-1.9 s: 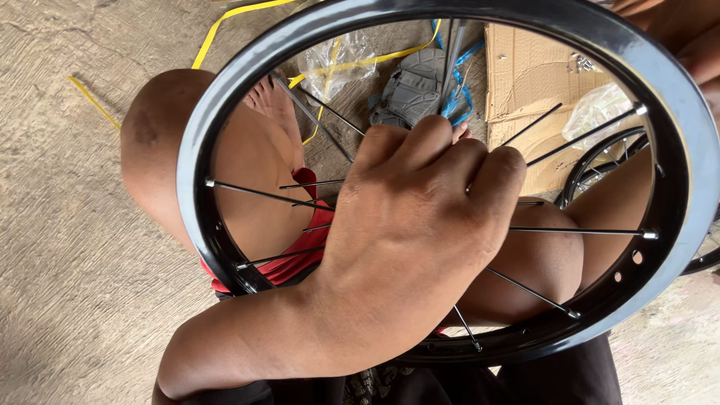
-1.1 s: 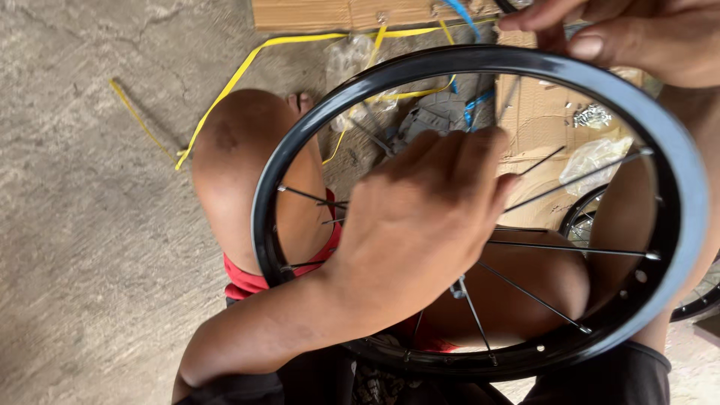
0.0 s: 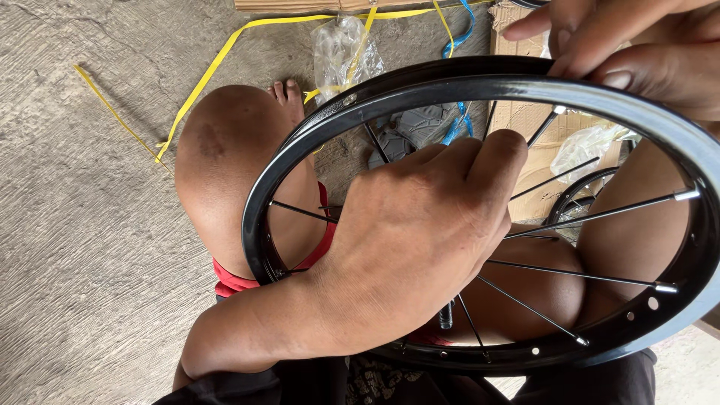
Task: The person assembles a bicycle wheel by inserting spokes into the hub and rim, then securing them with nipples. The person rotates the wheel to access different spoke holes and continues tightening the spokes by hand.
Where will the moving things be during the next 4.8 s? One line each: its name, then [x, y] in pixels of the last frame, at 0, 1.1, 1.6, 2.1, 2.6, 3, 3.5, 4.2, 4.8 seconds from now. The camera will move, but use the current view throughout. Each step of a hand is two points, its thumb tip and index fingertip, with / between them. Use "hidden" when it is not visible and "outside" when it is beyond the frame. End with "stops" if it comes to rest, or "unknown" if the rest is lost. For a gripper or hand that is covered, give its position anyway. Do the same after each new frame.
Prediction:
black spoked bicycle wheel: [484, 216] [486, 211] [457, 208] [447, 199] [463, 191] [472, 187] [461, 191] [451, 195] [455, 198]
left hand: [489, 188]/[491, 168] [486, 181]/[490, 170] [488, 98]/[489, 59] [446, 51]/[457, 50] [468, 52]/[477, 49] [479, 48]/[505, 65] [475, 58]/[476, 50] [448, 60]/[460, 58] [479, 98]/[466, 54]
right hand: [598, 71]/[571, 75] [580, 85]/[574, 61] [602, 77]/[537, 4] [542, 61]/outside [570, 56]/outside [556, 77]/outside outside [480, 8]/[462, 9] [494, 8]/[476, 1]

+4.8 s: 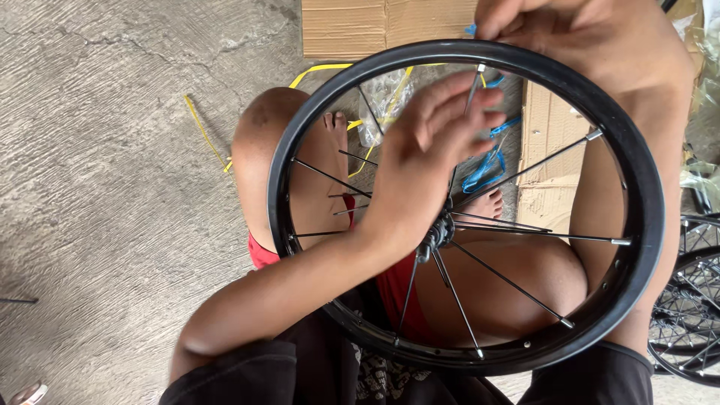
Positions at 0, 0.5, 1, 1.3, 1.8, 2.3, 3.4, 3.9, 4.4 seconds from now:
black spoked bicycle wheel: [464, 207] [467, 228] [465, 243] [465, 240] [466, 242] [462, 246] [463, 246] [472, 242] [478, 242]
left hand: [479, 110]/[472, 78] [365, 117]/[365, 74] [364, 142]/[364, 111] [368, 138]/[372, 119] [373, 139]/[377, 108] [370, 139]/[366, 110] [373, 129]/[342, 127] [351, 119]/[341, 122] [354, 133]/[350, 131]
right hand: [499, 42]/[483, 38] [513, 54]/[483, 39] [524, 90]/[493, 77] [443, 130]/[427, 126] [404, 149]/[384, 152] [394, 176]/[374, 187] [401, 181]/[381, 173] [419, 175]/[400, 159] [428, 173]/[415, 160]

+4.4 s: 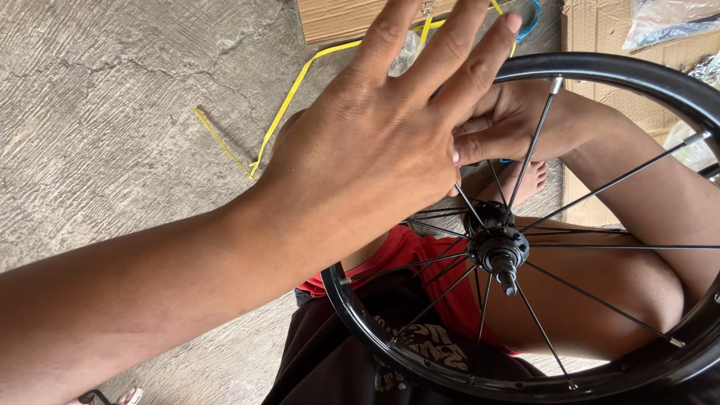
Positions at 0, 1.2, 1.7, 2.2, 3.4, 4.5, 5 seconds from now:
black spoked bicycle wheel: [529, 228] [527, 230] [526, 238] [525, 247] [516, 245] [483, 241] [505, 219]
left hand: [379, 133]/[373, 133] [476, 101]/[472, 74] unknown
right hand: [462, 155]/[445, 140] [518, 155]/[502, 136] [462, 240]/[443, 224] [516, 177]/[498, 163] [432, 166]/[419, 155] [689, 159]/[654, 145] outside/[688, 147]

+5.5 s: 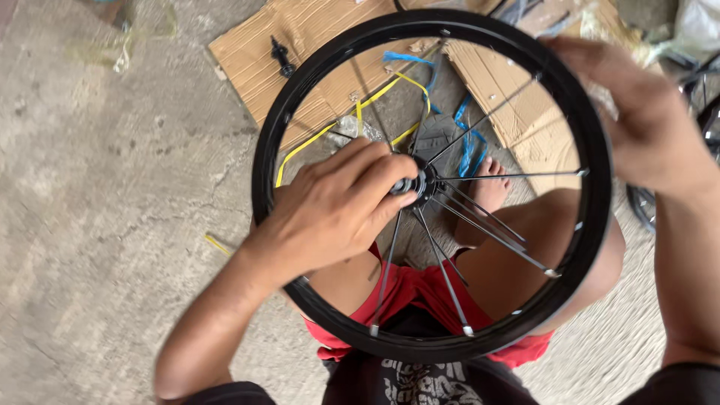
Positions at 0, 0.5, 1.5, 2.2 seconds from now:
black spoked bicycle wheel: [432, 183] [461, 156] [477, 113] [443, 82]
left hand: [411, 199]/[403, 172] [445, 166]/[440, 131] [477, 109]/[469, 65] [464, 54]/outside
right hand: [570, 103]/[562, 67] [489, 149]/[470, 62] [482, 144]/[493, 115] [453, 217]/[424, 161]

